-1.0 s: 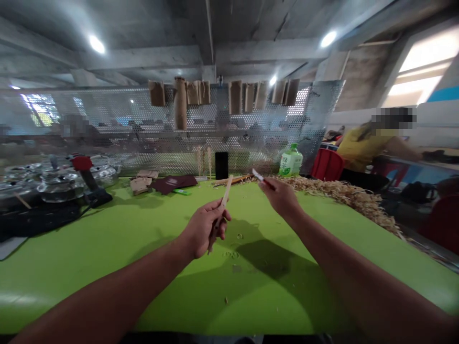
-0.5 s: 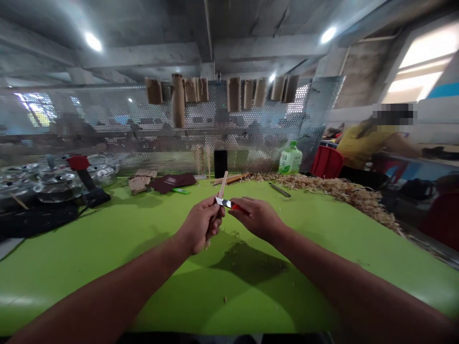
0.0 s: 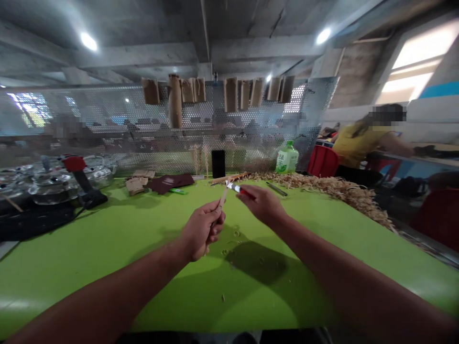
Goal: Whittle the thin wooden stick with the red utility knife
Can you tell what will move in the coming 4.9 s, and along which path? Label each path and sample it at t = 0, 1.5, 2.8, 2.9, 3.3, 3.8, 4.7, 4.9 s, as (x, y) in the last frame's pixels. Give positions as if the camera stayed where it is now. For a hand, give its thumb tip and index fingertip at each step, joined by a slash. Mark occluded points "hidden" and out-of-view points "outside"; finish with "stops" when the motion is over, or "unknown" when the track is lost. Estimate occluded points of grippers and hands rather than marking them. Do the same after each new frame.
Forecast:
thin wooden stick: (219, 210) (230, 209) (219, 211) (235, 223) (217, 206) stops
red utility knife: (243, 192) (272, 175) (244, 190) (270, 173) (247, 192) (233, 205) (242, 197) (234, 207)
left hand: (223, 212)/(229, 213) (228, 217)/(234, 202) (225, 213)/(229, 199) (234, 221)/(239, 207) (220, 208)/(223, 195) (222, 209)/(225, 204) (220, 208)/(223, 194) (219, 207)/(223, 198)
right hand: (242, 193)/(240, 191) (265, 174)/(264, 180) (245, 187)/(243, 187) (261, 176)/(261, 182) (240, 194)/(238, 192) (230, 208)/(230, 211) (236, 200)/(235, 200) (230, 210)/(230, 212)

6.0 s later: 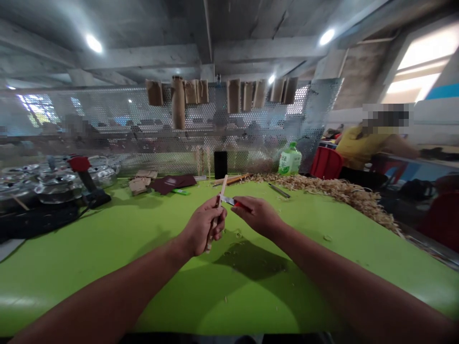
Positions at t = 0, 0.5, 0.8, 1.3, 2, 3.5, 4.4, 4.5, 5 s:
thin wooden stick: (218, 207) (221, 209) (224, 210) (219, 209) (224, 210) (220, 210) (234, 216) (234, 216) (219, 208)
red utility knife: (239, 204) (241, 200) (247, 192) (240, 203) (246, 195) (254, 187) (260, 185) (267, 182) (240, 202)
left hand: (224, 209)/(228, 203) (225, 214)/(229, 200) (230, 220)/(232, 204) (223, 211)/(225, 197) (228, 217)/(229, 200) (226, 212)/(227, 198) (234, 223)/(237, 208) (235, 222)/(238, 207) (224, 208)/(227, 199)
right hand: (233, 209)/(232, 210) (238, 203)/(236, 202) (246, 191)/(245, 193) (235, 205)/(235, 206) (242, 197)/(241, 196) (251, 189)/(250, 189) (253, 187)/(253, 192) (260, 183)/(260, 189) (236, 205)/(233, 202)

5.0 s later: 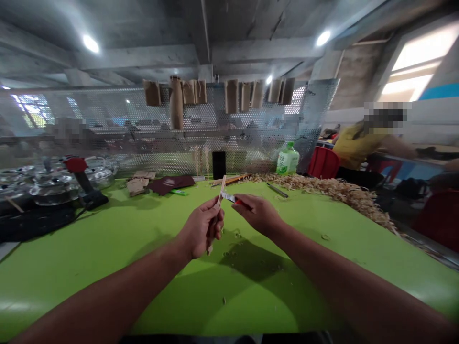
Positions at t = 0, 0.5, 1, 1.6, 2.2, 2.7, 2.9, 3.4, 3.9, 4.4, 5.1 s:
thin wooden stick: (217, 208) (220, 208) (226, 214) (218, 210) (219, 209) (225, 210) (222, 211) (230, 224) (225, 203) (223, 201) (234, 205)
red utility knife: (239, 202) (240, 200) (255, 181) (234, 207) (239, 199) (275, 179) (266, 190) (256, 197) (254, 189) (241, 202) (274, 180)
left hand: (223, 208)/(226, 199) (224, 211)/(227, 202) (227, 218)/(231, 209) (223, 210)/(225, 206) (224, 211)/(227, 203) (227, 217)/(232, 208) (225, 212)/(230, 204) (237, 219)/(239, 219) (233, 200)/(234, 195) (230, 201)/(233, 196) (237, 211)/(242, 199)
right hand: (235, 205)/(232, 202) (235, 203)/(234, 200) (254, 183)/(254, 189) (230, 209)/(231, 210) (236, 202)/(234, 200) (267, 176)/(271, 187) (254, 181)/(259, 190) (244, 195)/(246, 197) (247, 189)/(245, 187) (236, 204)/(233, 202) (267, 178)/(264, 183)

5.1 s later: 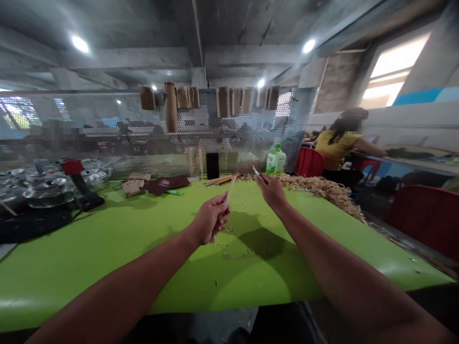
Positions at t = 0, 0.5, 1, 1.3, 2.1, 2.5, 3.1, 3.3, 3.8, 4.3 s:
thin wooden stick: (226, 202) (217, 200) (222, 203) (232, 207) (220, 219) (215, 209) (223, 211) (216, 207) (216, 203) (226, 211)
red utility knife: (262, 179) (232, 197) (243, 188) (268, 177) (246, 194) (237, 193) (260, 178) (248, 183) (234, 196) (263, 177)
left hand: (228, 207)/(233, 196) (224, 200)/(222, 203) (225, 204)/(229, 195) (234, 211)/(237, 198) (234, 213)/(237, 209) (226, 202)/(227, 197) (231, 208)/(233, 197) (223, 203)/(226, 192) (225, 201)/(227, 197) (231, 208)/(235, 198)
right hand: (255, 177)/(254, 182) (227, 200)/(227, 199) (236, 190)/(235, 186) (258, 173)/(259, 184) (236, 186)/(240, 192) (232, 194)/(230, 191) (253, 179)/(252, 184) (245, 184)/(244, 186) (230, 198)/(228, 196) (255, 178)/(254, 183)

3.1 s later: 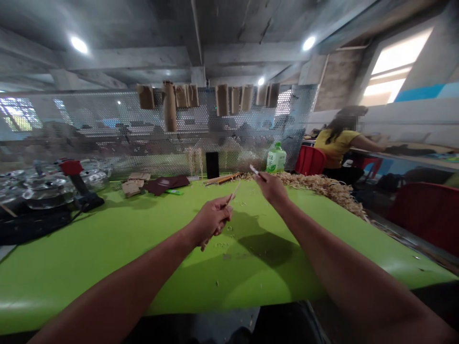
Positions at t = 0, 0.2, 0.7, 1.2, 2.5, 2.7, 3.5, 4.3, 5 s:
thin wooden stick: (223, 210) (216, 206) (215, 202) (226, 211) (215, 207) (216, 209) (215, 207) (216, 208) (216, 213)
red utility knife: (260, 177) (248, 182) (234, 195) (264, 176) (232, 196) (236, 192) (233, 196) (233, 196) (247, 184)
left hand: (231, 207)/(233, 196) (223, 202)/(226, 191) (225, 200)/(227, 197) (231, 207)/(235, 198) (223, 201)/(226, 197) (225, 204)/(227, 195) (222, 202)/(225, 195) (223, 201)/(227, 195) (223, 203)/(225, 192)
right hand: (253, 178)/(253, 183) (245, 183)/(245, 185) (230, 197)/(228, 196) (255, 177)/(254, 182) (227, 199)/(226, 199) (234, 193)/(232, 191) (228, 199)/(228, 198) (228, 199)/(227, 200) (244, 185)/(244, 186)

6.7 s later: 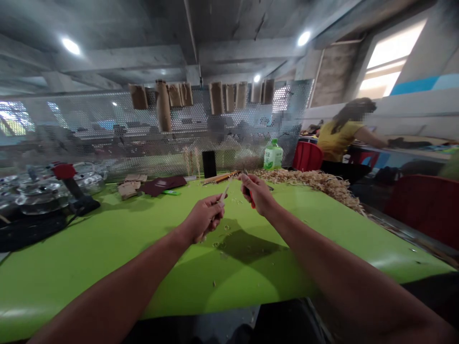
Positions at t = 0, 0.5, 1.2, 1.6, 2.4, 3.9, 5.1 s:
thin wooden stick: (216, 211) (212, 199) (214, 202) (213, 196) stops
red utility knife: (248, 190) (227, 197) (240, 183) (229, 195) (229, 198) (228, 197) (231, 192)
left hand: (225, 205)/(229, 199) (218, 199)/(218, 204) (219, 201)/(223, 197) (219, 201)/(223, 194) (221, 200)/(221, 197) (218, 199)/(220, 198) (218, 199)/(220, 193)
right hand: (241, 177)/(239, 183) (224, 200)/(222, 198) (237, 185)/(234, 185) (227, 197)/(225, 195) (224, 201)/(224, 204) (223, 200)/(223, 203) (226, 195)/(225, 193)

